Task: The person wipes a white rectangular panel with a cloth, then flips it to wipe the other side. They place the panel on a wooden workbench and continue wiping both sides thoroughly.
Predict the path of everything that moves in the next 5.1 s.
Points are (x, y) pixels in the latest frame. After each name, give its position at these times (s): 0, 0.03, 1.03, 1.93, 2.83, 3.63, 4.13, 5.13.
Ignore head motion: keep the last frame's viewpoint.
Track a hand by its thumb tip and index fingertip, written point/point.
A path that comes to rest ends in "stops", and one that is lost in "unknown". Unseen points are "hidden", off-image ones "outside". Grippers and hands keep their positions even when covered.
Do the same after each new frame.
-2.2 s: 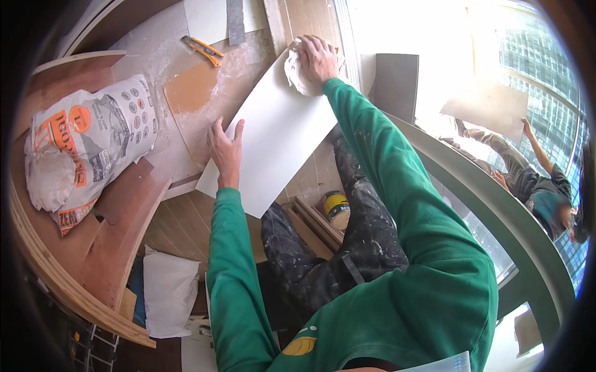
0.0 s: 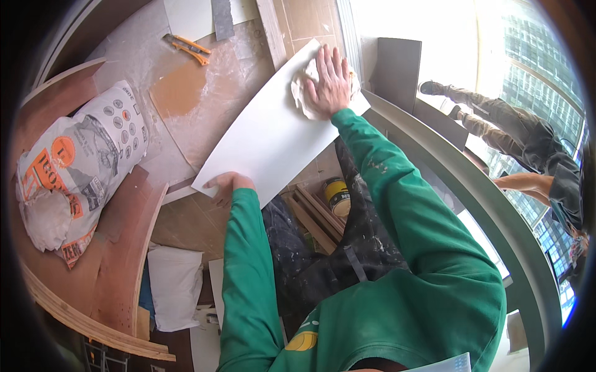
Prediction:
white rectangular panel: (277, 128) (278, 129) (284, 130) (279, 133) (278, 139) (280, 134) (273, 145) hidden
crumpled white cloth: (319, 90) (325, 99) (321, 53) (191, 191) (267, 107) (210, 185) (382, 144) (368, 150)
left hand: (204, 188)/(217, 201) (205, 189)/(218, 201) (206, 189)/(219, 201) (206, 219)/(220, 201) (203, 213)/(219, 199) (195, 219)/(219, 196) (239, 200)/(238, 194) unknown
right hand: (307, 81)/(323, 51) (313, 87)/(328, 57) (334, 78)/(334, 66) (211, 191)/(197, 185) (273, 110)/(276, 100) (227, 189)/(221, 184) (383, 154)/(387, 142) (376, 154)/(379, 146)

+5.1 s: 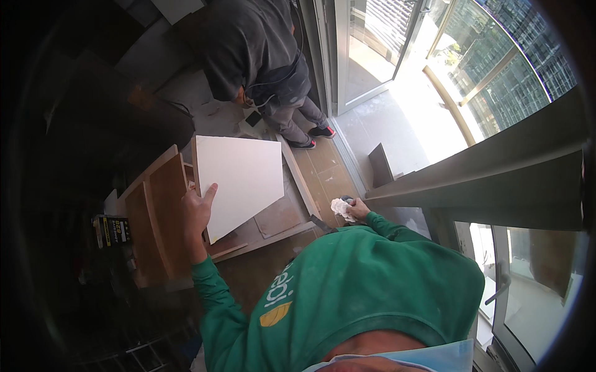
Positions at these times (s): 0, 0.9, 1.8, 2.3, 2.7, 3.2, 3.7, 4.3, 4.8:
white rectangular panel: (240, 179) (283, 153) (382, 129) (408, 137) (399, 147) (392, 134) (392, 134) (392, 134) hidden
crumpled white cloth: (343, 208) (307, 193) (373, 146) (396, 144) (384, 155) (389, 153) (363, 152) (326, 206) (313, 152)
left hand: (214, 184)/(209, 191) (240, 165)/(246, 177) (345, 155)/(343, 161) (369, 186)/(369, 188) (367, 182)/(366, 186) (369, 187)/(371, 186) (348, 207)/(346, 212) (324, 290)/(320, 292) (318, 289)/(319, 289)
right hand: (347, 209)/(351, 206) (307, 173)/(300, 179) (378, 137)/(378, 140) (406, 142)/(405, 144) (394, 154)/(392, 152) (398, 149)/(394, 147) (362, 145)/(366, 151) (311, 207)/(318, 201) (304, 162)/(308, 159)

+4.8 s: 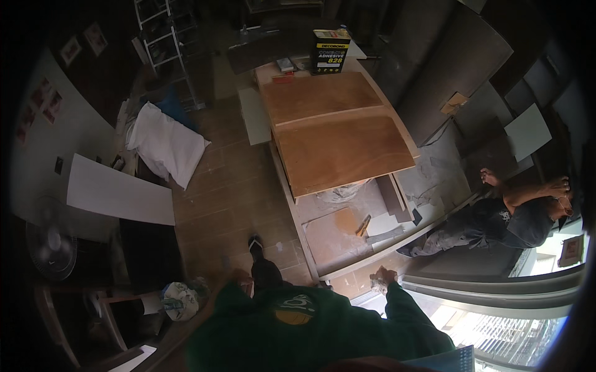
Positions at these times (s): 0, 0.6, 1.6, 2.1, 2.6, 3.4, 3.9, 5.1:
crumpled white cloth: (378, 281) (313, 293) (258, 205) (237, 166) (237, 157) (237, 141) (256, 58) (257, 55)
dark brown laminate sheet: (270, 51) (270, 51) (270, 51) (270, 51) (270, 51) (261, 39) (256, 16) (262, 120)
left hand: (243, 282)/(241, 281) (207, 220)/(204, 223) (182, 164)/(183, 168) (212, 75)/(221, 86) (224, 58)/(232, 63) (222, 39)/(230, 41) (221, 18)/(226, 18) (207, 77)/(207, 79)
right hand: (370, 272)/(371, 275) (313, 287)/(317, 293) (259, 170)/(263, 171) (245, 162)/(250, 166) (214, 191)/(212, 201) (250, 138)/(251, 147) (271, 57)/(271, 60) (224, 112)/(241, 98)

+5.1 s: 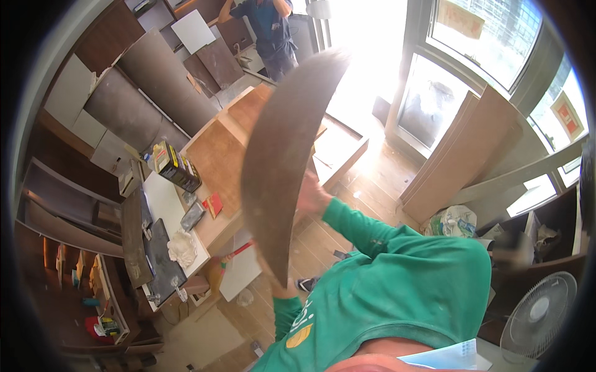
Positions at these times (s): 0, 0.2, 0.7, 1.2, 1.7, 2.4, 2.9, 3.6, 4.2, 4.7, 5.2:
dark brown laminate sheet: (282, 153) (335, 133) (353, 141) (361, 123) (383, 154) (391, 126) (389, 126) (393, 132) (393, 133) (395, 135) (397, 127)
left hand: (246, 242)/(251, 234) (318, 198)/(324, 183) (363, 190)/(368, 182) (357, 156)/(373, 155) (362, 152)/(363, 151) (375, 112)/(354, 90) (364, 104)/(366, 99) (376, 105)/(377, 104) (374, 105)/(375, 105) (372, 106)/(372, 105) (369, 103)/(371, 102)
right hand: (297, 162)/(271, 166) (369, 144)/(344, 144) (375, 174)/(358, 182) (371, 155)/(356, 157) (399, 164)/(396, 163) (411, 142)/(413, 144) (415, 136)/(407, 146) (416, 157)/(419, 153) (407, 154)/(417, 146) (411, 148)/(412, 145) (418, 137)/(420, 133)

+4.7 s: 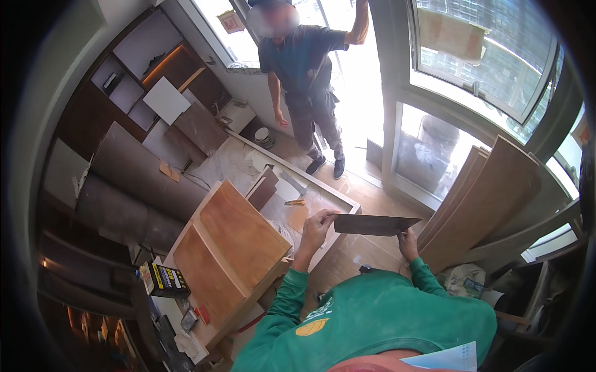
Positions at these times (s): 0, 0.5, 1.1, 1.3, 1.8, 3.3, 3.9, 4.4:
dark brown laminate sheet: (374, 225) (375, 218) (382, 199) (378, 175) (326, 115) (379, 197) (385, 182) (372, 185)
plywood board: (242, 234) (242, 234) (242, 234) (242, 234) (242, 234) (255, 236) (248, 235) (242, 230)
left hand: (335, 216)/(336, 212) (331, 212)/(334, 207) (338, 216)/(328, 196) (323, 225)/(314, 208) (223, 251)/(224, 248) (227, 189)/(220, 189) (212, 195)/(207, 198) (254, 245)/(243, 232)
right hand: (398, 231)/(400, 225) (404, 222)/(406, 215) (412, 204)/(416, 196) (409, 181)/(413, 171) (361, 127)/(370, 121) (402, 202)/(409, 201) (405, 191)/(415, 190) (395, 196)/(401, 196)

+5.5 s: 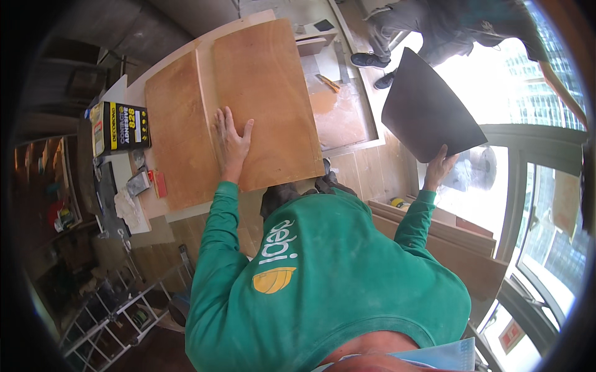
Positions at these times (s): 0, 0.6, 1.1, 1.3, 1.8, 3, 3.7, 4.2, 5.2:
dark brown laminate sheet: (426, 110) outside outside outside outside outside outside outside outside
left hand: (252, 122)/(225, 108) (213, 20)/(196, 2) unknown
right hand: (445, 143)/(451, 142) outside unknown

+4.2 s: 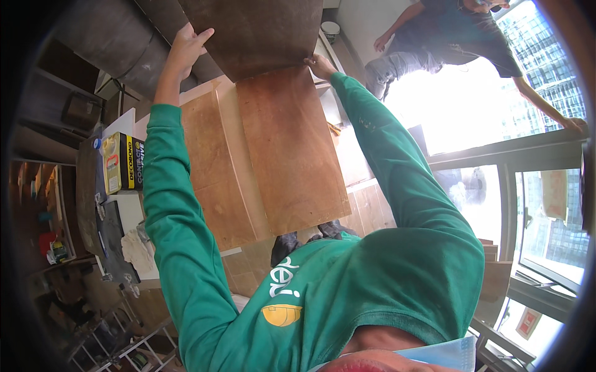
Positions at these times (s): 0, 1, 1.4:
dark brown laminate sheet: (259, 30) (262, 24) (267, 18)
left hand: (215, 28)/(209, 29) (219, 40)/(215, 34) (222, 54)/(222, 45)
right hand: (302, 60)/(308, 58) (333, 18)/(326, 17) outside

